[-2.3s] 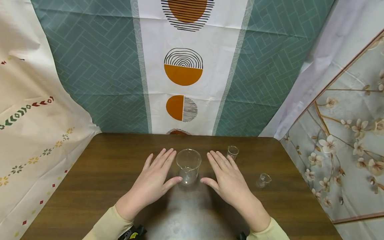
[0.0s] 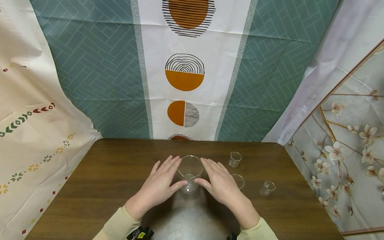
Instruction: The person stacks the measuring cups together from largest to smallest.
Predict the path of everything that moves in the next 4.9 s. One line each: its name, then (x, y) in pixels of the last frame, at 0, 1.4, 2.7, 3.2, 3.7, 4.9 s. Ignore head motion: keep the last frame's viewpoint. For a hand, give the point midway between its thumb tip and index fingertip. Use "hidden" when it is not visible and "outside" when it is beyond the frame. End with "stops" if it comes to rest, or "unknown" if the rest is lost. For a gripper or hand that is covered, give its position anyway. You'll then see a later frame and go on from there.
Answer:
large glass beaker: (190, 174) (188, 179) (185, 183) (185, 184) (185, 184) hidden
right hand: (197, 170) (196, 177) (195, 181) (195, 183) (194, 184) (202, 177)

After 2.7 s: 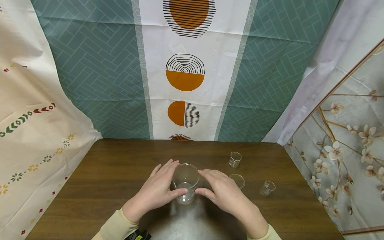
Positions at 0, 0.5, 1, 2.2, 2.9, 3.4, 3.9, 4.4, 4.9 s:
right hand: (195, 181) (195, 183) (195, 183) (202, 177) (218, 170) (226, 173) (229, 175) (232, 179) (234, 183)

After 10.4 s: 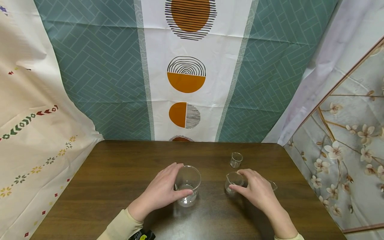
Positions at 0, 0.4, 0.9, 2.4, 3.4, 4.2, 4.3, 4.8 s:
medium glass beaker: (233, 183) (232, 181) (229, 178) (221, 173) (212, 167) (206, 166) (205, 166) (200, 168)
right hand: (232, 180) (230, 178) (227, 176) (219, 170) (209, 165) (204, 164) (203, 164) (198, 166)

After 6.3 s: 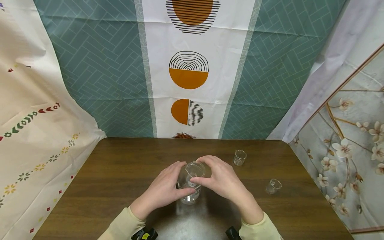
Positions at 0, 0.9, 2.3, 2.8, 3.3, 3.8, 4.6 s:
right hand: (192, 172) (191, 175) (191, 176) (190, 176) (187, 178) (186, 179) (187, 182)

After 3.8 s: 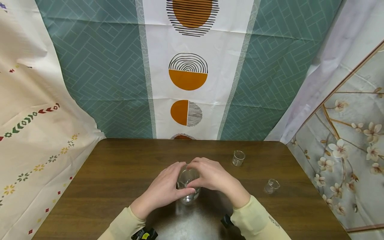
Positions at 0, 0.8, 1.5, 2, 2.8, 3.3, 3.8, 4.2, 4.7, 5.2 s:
medium glass beaker: (192, 178) (192, 179) (192, 179) (192, 179) (192, 179) (192, 179) (192, 179) (191, 180) (190, 187) (190, 191)

